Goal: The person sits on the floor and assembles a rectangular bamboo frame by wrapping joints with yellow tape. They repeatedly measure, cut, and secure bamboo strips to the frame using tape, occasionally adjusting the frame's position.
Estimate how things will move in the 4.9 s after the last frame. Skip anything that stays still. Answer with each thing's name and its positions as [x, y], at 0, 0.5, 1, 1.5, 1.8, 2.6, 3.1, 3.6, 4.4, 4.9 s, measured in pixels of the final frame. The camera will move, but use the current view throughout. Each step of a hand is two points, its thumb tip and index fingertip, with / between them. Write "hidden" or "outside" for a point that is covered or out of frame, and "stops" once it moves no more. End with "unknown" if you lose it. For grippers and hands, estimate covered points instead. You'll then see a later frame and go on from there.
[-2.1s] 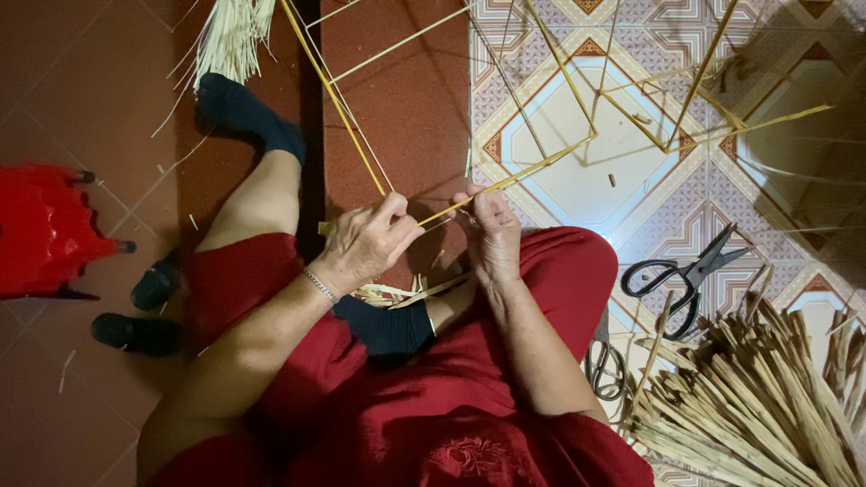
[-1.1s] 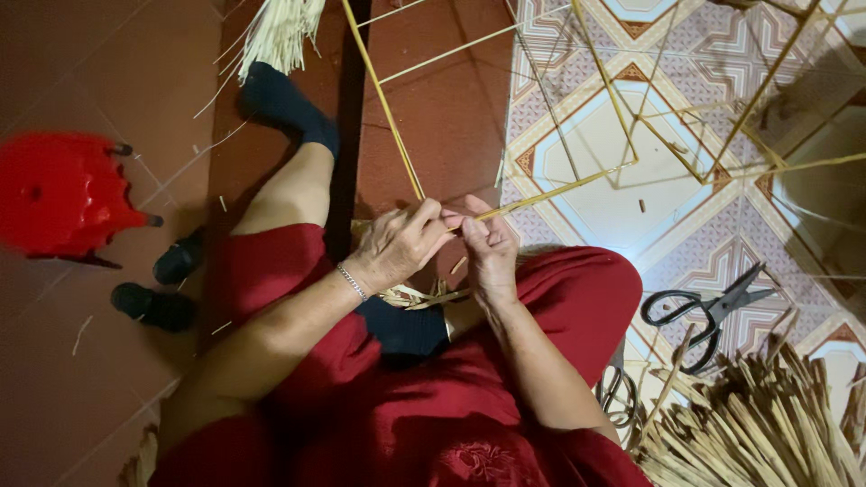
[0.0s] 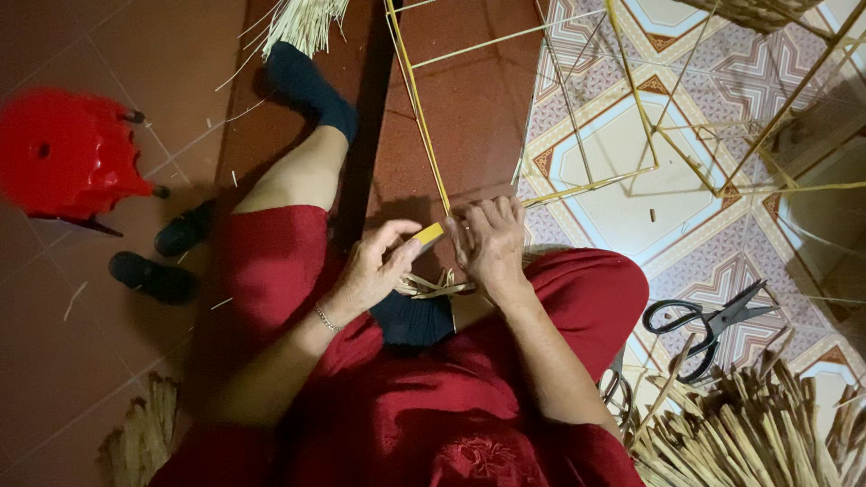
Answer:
rectangular box frame of thin rods: [521, 101] [517, 82] [516, 48] [549, 63] [582, 78] [579, 84] [567, 85] [548, 88] [535, 91] [528, 97]
roll of yellow tape: [424, 239] [435, 246] [420, 237] [447, 222] [492, 226] [412, 200] [366, 183] [348, 179] [343, 168] [339, 170]
left hand: [419, 247]/[418, 226] [436, 236]/[435, 227] [413, 236]/[418, 255] [411, 229]/[432, 219] [473, 224]/[488, 220] [418, 185]/[411, 193] [425, 192]/[380, 177] [417, 190]/[428, 185] [428, 190]/[412, 194] [427, 194]/[410, 194]
right hand: [449, 219]/[462, 217] [446, 214]/[457, 213] [441, 185]/[454, 192] [545, 171]/[546, 176] [606, 196]/[587, 203] [578, 204]/[577, 204] [583, 204]/[585, 204] [580, 209]/[596, 208] [578, 218]/[572, 207] [556, 212]/[580, 221]

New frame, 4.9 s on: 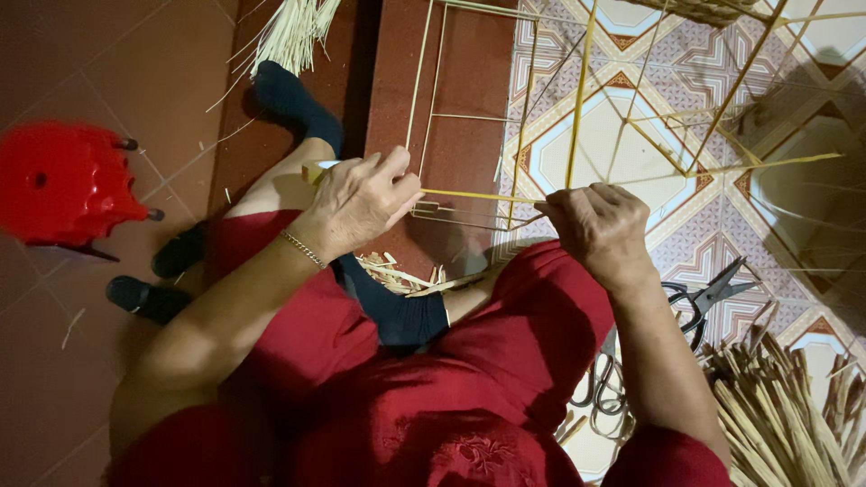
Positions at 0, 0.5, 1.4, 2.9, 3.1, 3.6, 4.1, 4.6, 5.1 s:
rectangular box frame of thin rods: [501, 95] [481, 87] [466, 64] [442, 67] [446, 69] [463, 69] [463, 73] [467, 67] [502, 75]
roll of yellow tape: [327, 173] hidden hidden hidden hidden [521, 223] [503, 226] [521, 215] [568, 203]
left hand: [413, 192]/[396, 192] [432, 213]/[425, 212] [462, 224]/[458, 218] [494, 230]/[495, 225] [514, 224]/[513, 213] [512, 265]/[512, 227] [508, 285]/[499, 263] [532, 268]/[515, 240] [574, 212]/[564, 209]
right hand: [537, 202]/[560, 208] [561, 164]/[582, 150] [574, 165]/[561, 156] [516, 207]/[501, 209] [529, 208]/[516, 203] [585, 180]/[567, 187] [586, 179]/[566, 193] [584, 197]/[571, 201] [631, 200]/[610, 204]

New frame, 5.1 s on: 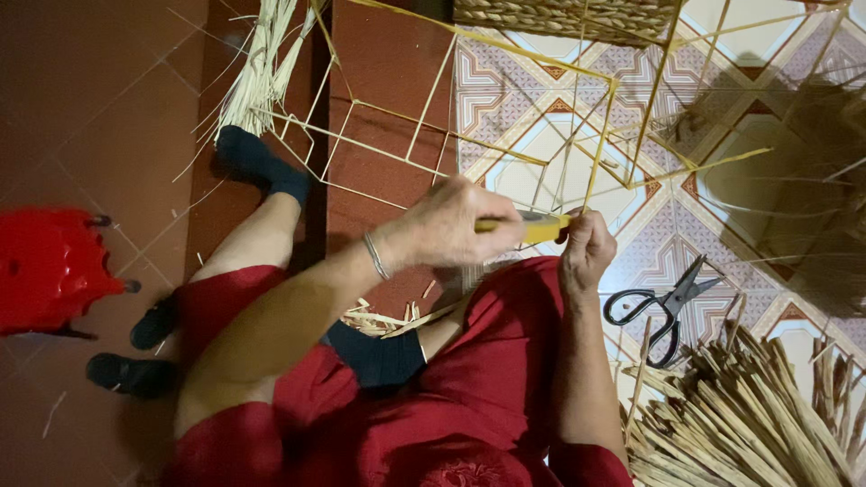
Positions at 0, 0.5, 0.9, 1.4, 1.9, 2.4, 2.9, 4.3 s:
rectangular box frame of thin rods: [447, 115] [449, 115] [474, 124] [480, 127] [481, 129] [482, 128] [470, 124] [446, 133]
roll of yellow tape: [518, 229] [438, 188] [367, 188] [298, 168] [280, 150] [263, 134] [269, 179] [324, 269]
left hand: [523, 237]/[516, 235] [446, 178]/[427, 190] [341, 171]/[348, 184] [280, 151]/[282, 159] [306, 130]/[253, 122] [304, 132]/[287, 111] [300, 160]/[299, 155] [342, 256]/[331, 259]
right hand: [585, 215]/[568, 221] [588, 210]/[573, 224] [621, 206]/[600, 215] [642, 208]/[622, 216] [652, 210]/[625, 223] [652, 206]/[627, 222] [658, 184]/[635, 194] [577, 131]/[572, 122]

